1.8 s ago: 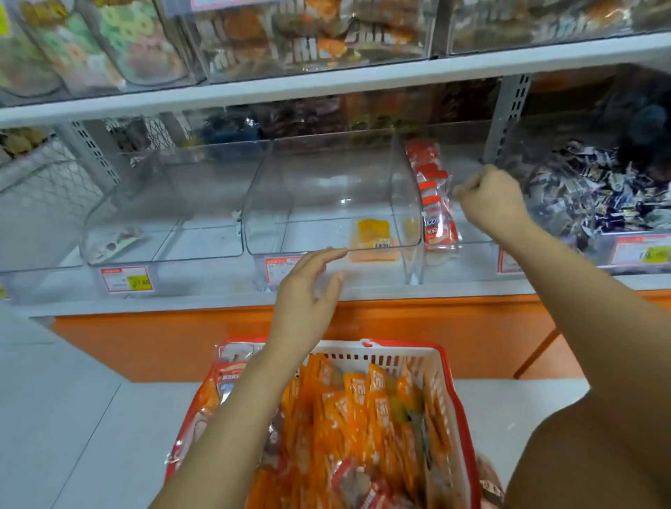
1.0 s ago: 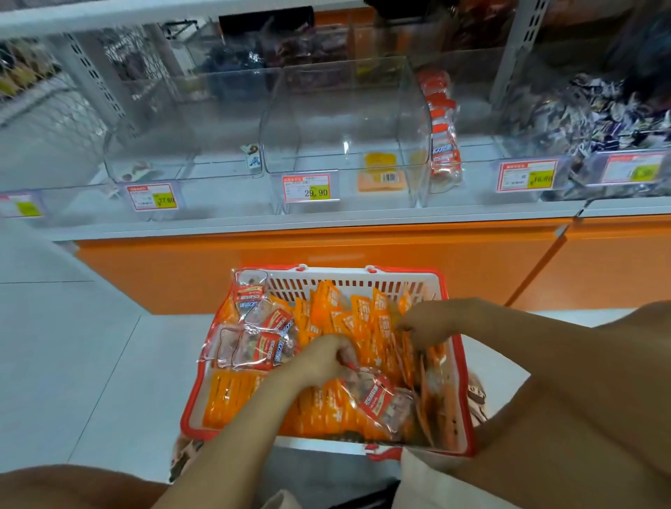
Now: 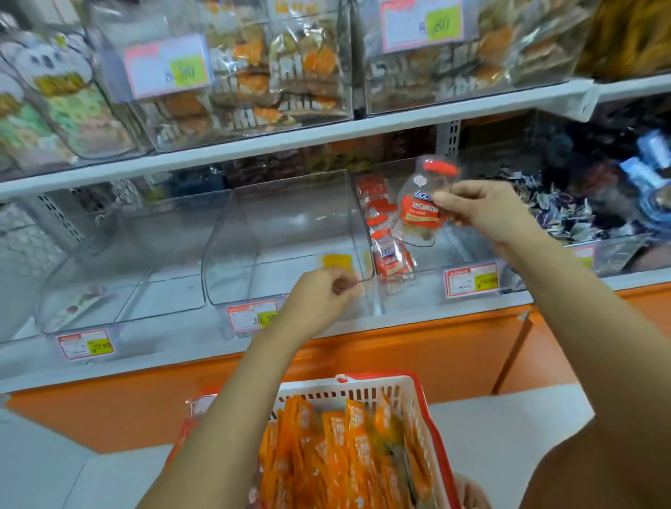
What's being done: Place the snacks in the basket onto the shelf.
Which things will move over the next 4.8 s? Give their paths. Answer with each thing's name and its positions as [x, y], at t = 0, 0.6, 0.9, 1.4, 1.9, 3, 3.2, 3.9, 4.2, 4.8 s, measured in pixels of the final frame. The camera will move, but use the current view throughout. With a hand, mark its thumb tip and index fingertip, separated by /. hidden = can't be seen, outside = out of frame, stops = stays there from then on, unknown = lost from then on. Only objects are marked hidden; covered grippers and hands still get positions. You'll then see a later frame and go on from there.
red and clear snack pouch: [423, 202] [396, 265] [400, 277] [400, 277] [400, 277] [400, 277] [400, 277] hidden hidden hidden
red and clear snack pouch: outside outside outside [233, 504] outside [418, 211] [410, 245] [403, 276] stops
red and clear snack pouch: [228, 467] [228, 467] [228, 467] [228, 467] [228, 467] hidden hidden hidden hidden [236, 454]
left hand: [356, 288]/[357, 278] [350, 286]/[359, 274] [299, 300]/[307, 286] [231, 488]/[236, 461] outside/[241, 485] [347, 273]/[348, 257] [360, 281]/[365, 273] [358, 285]/[366, 274] [316, 305]/[322, 285] [226, 456]/[230, 456]
right hand: [431, 198]/[432, 203] [400, 250]/[403, 243] [401, 226]/[411, 242] [357, 445]/[351, 418] [363, 447]/[362, 435] [420, 215]/[421, 203] [412, 247]/[409, 239] [375, 252]/[399, 261] [376, 228]/[390, 231] [347, 468]/[334, 431]

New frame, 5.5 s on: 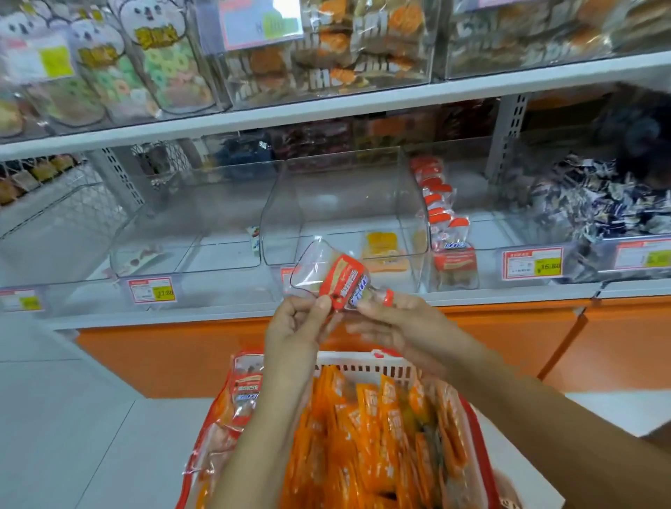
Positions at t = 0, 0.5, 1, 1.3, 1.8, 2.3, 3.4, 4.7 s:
red and clear snack pouch: [335, 278] [508, 174] [470, 245] [452, 247] [457, 247] stops
red and clear snack pouch: hidden hidden hidden hidden hidden [242, 429] [376, 263] [459, 189]
left hand: [326, 303]/[323, 308] [411, 239]/[401, 222] [420, 257]/[419, 246] [420, 258]/[422, 246] [397, 257]/[406, 244] [238, 405]/[242, 401] [352, 247]/[349, 267] [402, 250]/[401, 246]
right hand: [356, 308]/[343, 302] [511, 187]/[511, 176] [473, 261]/[490, 259] [459, 275]/[470, 265] [485, 223]/[486, 214] [386, 394]/[367, 374] [380, 265]/[374, 266] [471, 167]/[475, 185]

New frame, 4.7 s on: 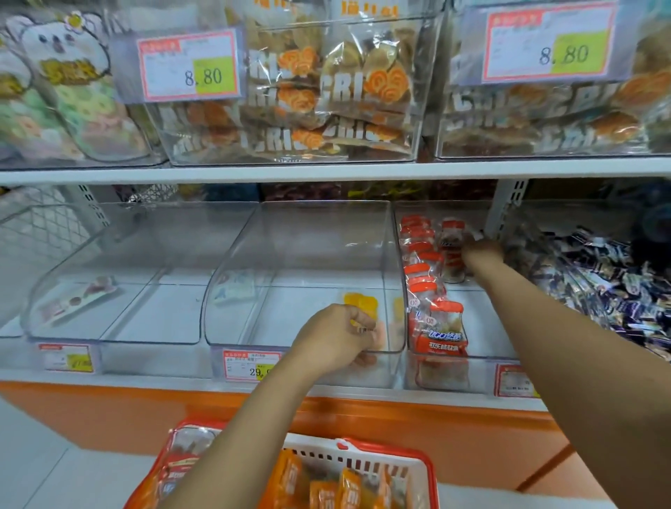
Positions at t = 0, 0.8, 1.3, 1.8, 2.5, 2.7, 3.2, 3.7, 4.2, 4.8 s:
red and clear snack pouch: hidden hidden hidden outside [215, 413] [281, 343] [491, 251] [463, 262] [455, 264] [454, 256]
left hand: [376, 335]/[376, 328] [367, 321]/[382, 327] [175, 475]/outside outside [139, 417]/[160, 421] [217, 357]/[235, 347] [388, 316]/[386, 323] [394, 324]/[384, 339] [392, 325]/[383, 338] [280, 460]/[282, 401]
right hand: [467, 232]/[471, 251] [449, 243]/[431, 268] [290, 441]/[315, 439] outside [240, 454]/[238, 424] [281, 383]/[273, 378] [491, 257]/[497, 269] [480, 253]/[480, 254] [471, 256]/[474, 260] [338, 433]/[362, 455]

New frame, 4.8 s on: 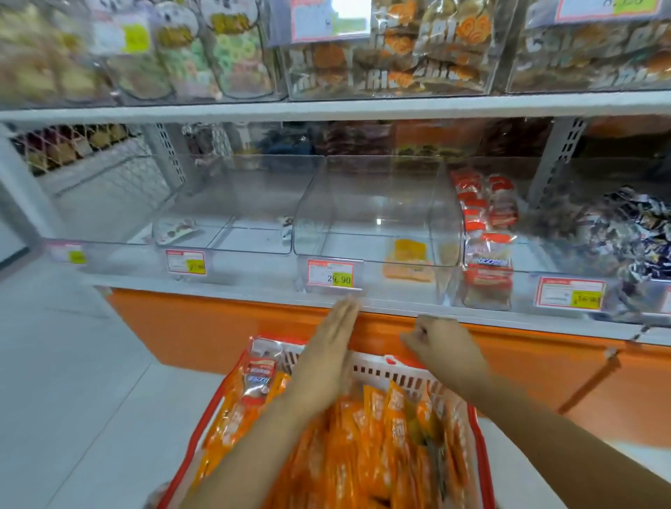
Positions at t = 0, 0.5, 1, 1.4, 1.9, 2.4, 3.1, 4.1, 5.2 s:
red and clear snack pouch: [259, 376] [263, 367] [280, 372] [280, 378] [269, 379] [408, 318] [526, 218] [511, 214] [511, 214]
left hand: [352, 346]/[358, 298] [258, 381]/[255, 372] [280, 374]/[272, 383] [280, 387]/[268, 386] [259, 384]/[255, 383] [419, 278]/[406, 276] [417, 247]/[405, 267] [416, 248]/[409, 267] [301, 442]/[294, 403]
right hand: [398, 331]/[419, 346] [401, 427]/[397, 416] [400, 426]/[395, 412] [402, 425]/[399, 421] [400, 402]/[392, 387] [389, 311]/[404, 311] [520, 214]/[515, 210] [515, 200]/[520, 210] [418, 418]/[412, 409]

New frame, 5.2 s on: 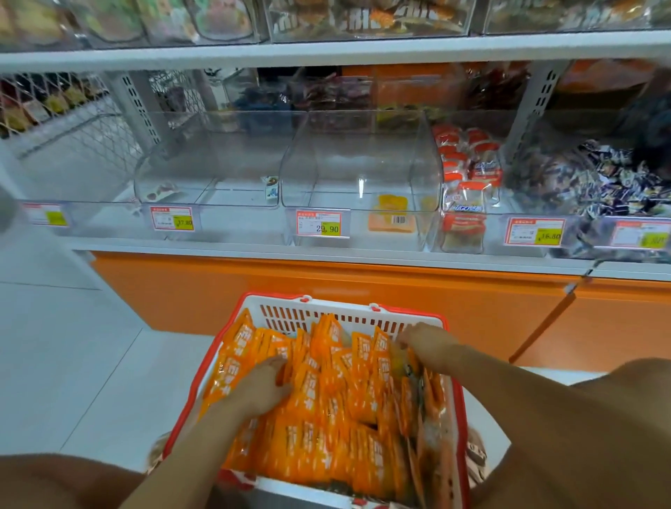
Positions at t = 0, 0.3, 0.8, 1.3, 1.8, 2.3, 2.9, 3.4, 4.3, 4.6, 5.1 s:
orange dried mango packet: [401, 359] [400, 346] [326, 222] [333, 124] [312, 139] [308, 136] [284, 120] [284, 120] hidden hidden hidden
orange dried mango packet: [392, 213] [392, 213] [392, 213] [392, 213] [392, 213] [392, 213] [383, 218] [336, 152] [330, 161] [323, 157] [323, 157]
left hand: [296, 381]/[287, 350] [317, 371]/[307, 340] [299, 217]/[300, 228] [286, 158]/[286, 161] [288, 160]/[274, 188] [289, 160]/[277, 191] [289, 159]/[281, 185] [289, 160]/[282, 187] [286, 159]/[294, 170] [273, 171]/[282, 172] [251, 381]/[256, 353]
right hand: [401, 354]/[395, 348] [391, 325]/[401, 318] [333, 243]/[358, 247] [343, 154]/[356, 161] [337, 164]/[342, 161] [339, 166]/[352, 164] [373, 212]/[380, 220] [329, 153]/[339, 153] [333, 161]/[348, 164] [312, 171]/[333, 173] [360, 335]/[343, 328]

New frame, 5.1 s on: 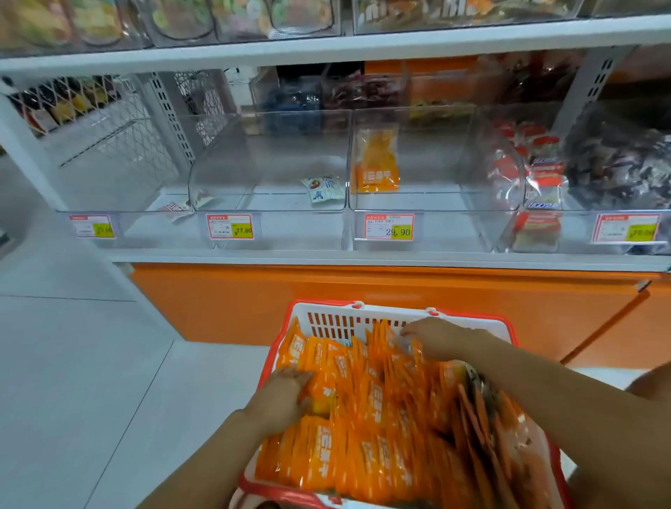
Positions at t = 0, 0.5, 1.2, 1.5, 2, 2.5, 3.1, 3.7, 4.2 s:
orange dried mango packet: [407, 352] [397, 327] [410, 230] [407, 152] [376, 160] stops
orange dried mango packet: hidden hidden hidden hidden hidden hidden [437, 358] [420, 324] [408, 234]
left hand: [315, 395]/[313, 365] [353, 368]/[341, 343] [382, 200]/[378, 209] [349, 159]/[341, 145] [356, 164]/[362, 155] [355, 160]/[352, 163] [381, 337]/[369, 347] [392, 375]/[384, 353] [371, 226]/[377, 235]
right hand: [426, 343]/[403, 335] [412, 308]/[418, 302] [419, 224]/[422, 232] [411, 162]/[419, 160] [377, 167]/[400, 161] [385, 161]/[411, 166] [446, 346]/[426, 340] [433, 310]/[439, 314] [435, 230]/[426, 227]

